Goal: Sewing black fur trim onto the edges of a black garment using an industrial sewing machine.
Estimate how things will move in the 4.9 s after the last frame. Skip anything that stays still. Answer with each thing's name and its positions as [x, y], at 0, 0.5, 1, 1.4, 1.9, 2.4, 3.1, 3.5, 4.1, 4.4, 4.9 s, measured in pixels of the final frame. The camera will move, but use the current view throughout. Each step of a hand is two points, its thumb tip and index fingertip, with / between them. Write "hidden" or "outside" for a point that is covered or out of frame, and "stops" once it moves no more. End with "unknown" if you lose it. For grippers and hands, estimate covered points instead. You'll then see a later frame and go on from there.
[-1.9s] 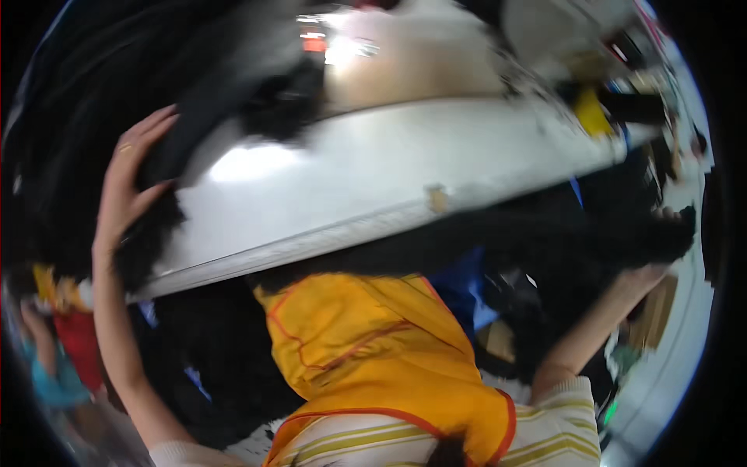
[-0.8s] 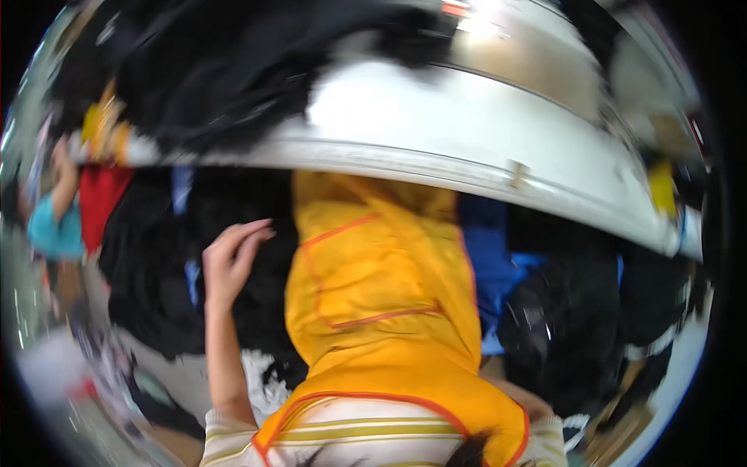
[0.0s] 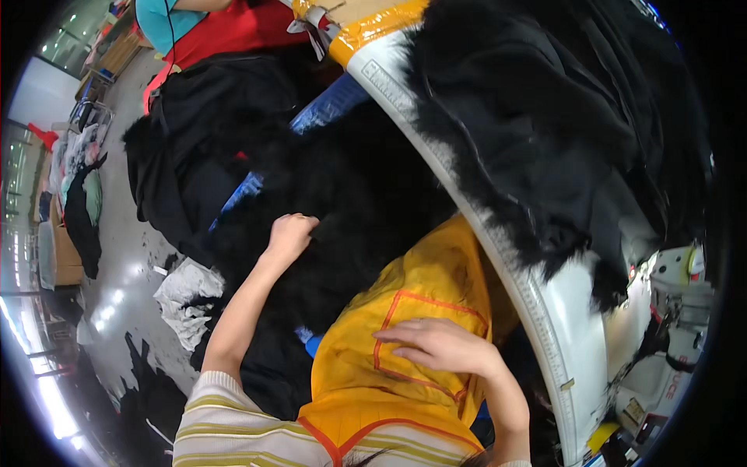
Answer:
black fur-trimmed garment: [560, 134] [560, 134] [560, 134] [560, 134] [560, 134] [560, 134] [628, 155] [646, 195] [633, 176] [636, 184] [637, 173]
black fur strip: [327, 233] [417, 280] [408, 298] [439, 359] [540, 457] [562, 433] [554, 421] [561, 414] [573, 404] stops
left hand: [311, 227]/[318, 212] [375, 320]/[412, 292] [251, 274]/[271, 259] [245, 248]/[261, 230] [461, 415]/[497, 409] [558, 400]/[586, 385] [542, 168]/[557, 189] [596, 311]/[609, 311] [582, 300]/[600, 295] [583, 304]/[601, 296] [591, 281]/[610, 284]
right hand: [400, 353]/[384, 334] [450, 261]/[402, 236] [569, 350]/[568, 351] [566, 413]/[558, 413] unknown

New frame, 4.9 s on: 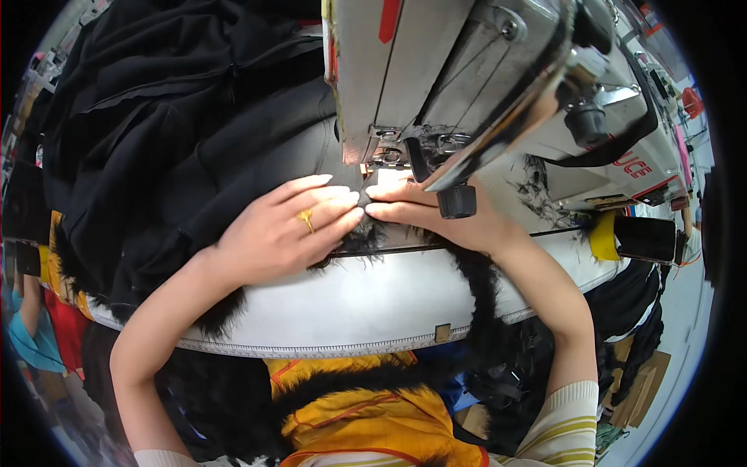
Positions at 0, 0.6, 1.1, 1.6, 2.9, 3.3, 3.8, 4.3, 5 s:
black fur-trimmed garment: [181, 146] [184, 145] [181, 132] [178, 129] [141, 152] [158, 158] [185, 138] [183, 120] [161, 126]
black fur strip: [482, 333] [487, 333] [486, 330] [487, 339] [455, 342] [395, 351] [380, 357] [370, 349] [382, 354]
left hand: [329, 239]/[354, 209] [335, 229]/[347, 201] [336, 215]/[350, 183] [337, 207]/[352, 181] [350, 224]/[361, 205] [334, 231]/[349, 213] [311, 255]/[340, 237] [320, 193]/[353, 185] [316, 178]/[351, 173]
right hand: [401, 221]/[373, 210] [407, 215]/[374, 204] [421, 191]/[428, 197] [414, 182]/[420, 181] [387, 233]/[384, 197] [388, 226]/[381, 211] [396, 226]/[380, 216] [431, 182]/[436, 172] [421, 172]/[425, 167]

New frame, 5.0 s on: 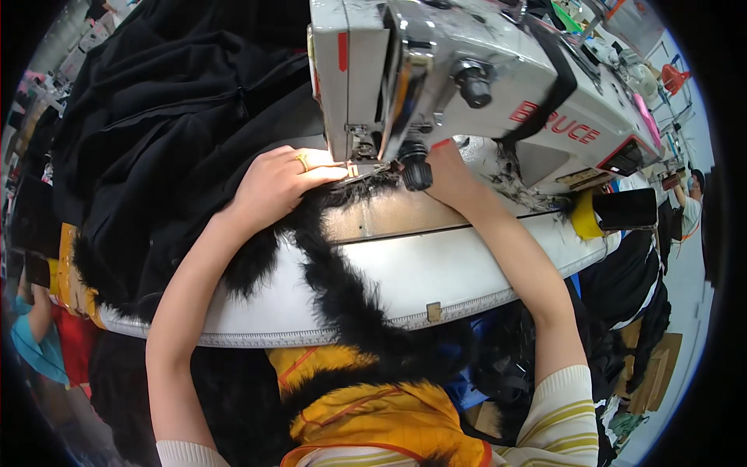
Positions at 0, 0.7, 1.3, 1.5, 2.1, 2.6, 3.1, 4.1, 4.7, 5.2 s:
black fur-trimmed garment: [181, 140] [189, 152] [196, 139] [190, 142] [188, 181] [187, 184] [188, 184] [193, 161] [199, 160] [197, 135]
black fur strip: [379, 339] [355, 331] [373, 328] [379, 333] [359, 347] [354, 348] [335, 349] [342, 332] [338, 333] [356, 326]
left hand: [310, 183]/[340, 177] [321, 212]/[336, 198] [318, 195]/[339, 183] [319, 197]/[337, 186] [326, 240]/[338, 213] [307, 240]/[323, 225] [323, 260]/[344, 236] [332, 210]/[345, 188] [306, 257]/[335, 236] [321, 195]/[341, 184]
right hand: [402, 174]/[405, 169] [433, 175]/[424, 173] [437, 182]/[433, 178] [433, 176]/[422, 170] [407, 214]/[368, 204] [399, 223]/[364, 203] [392, 221]/[366, 200] [420, 202]/[417, 191] [417, 187]/[403, 179] [434, 153]/[428, 143]

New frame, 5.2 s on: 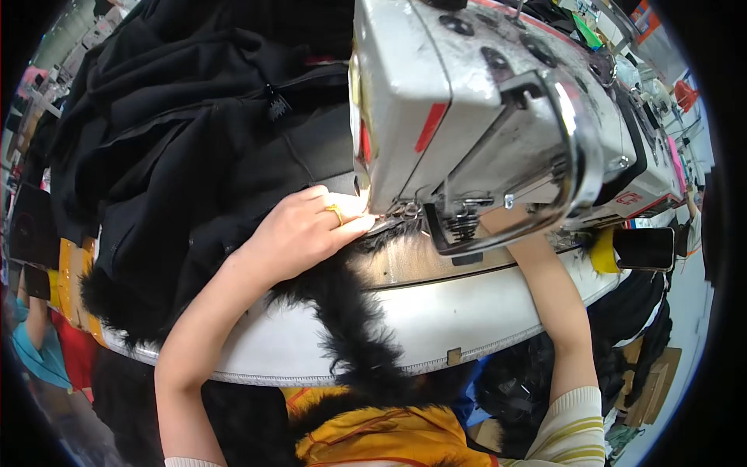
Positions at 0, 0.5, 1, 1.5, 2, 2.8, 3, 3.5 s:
black fur-trimmed garment: [198, 158] [188, 161] [183, 190] [200, 170] [197, 184] [205, 150] [201, 153] [203, 162]
black fur strip: [373, 368] [377, 368] [353, 384] [348, 380] [343, 381] [355, 374] [356, 375] [349, 376]
left hand: [340, 232]/[363, 220] [331, 221]/[359, 214] [324, 259]/[355, 233] [343, 271]/[357, 252] [336, 273]/[349, 255] [354, 238]/[364, 229] [355, 242]/[366, 227] [335, 265]/[361, 226]
right hand: [461, 183]/[455, 172] [454, 186]/[451, 170] [437, 243]/[402, 215] [436, 237]/[430, 228] [437, 239]/[428, 229] [466, 200]/[466, 191] [458, 202]/[460, 201] [481, 213]/[453, 191]

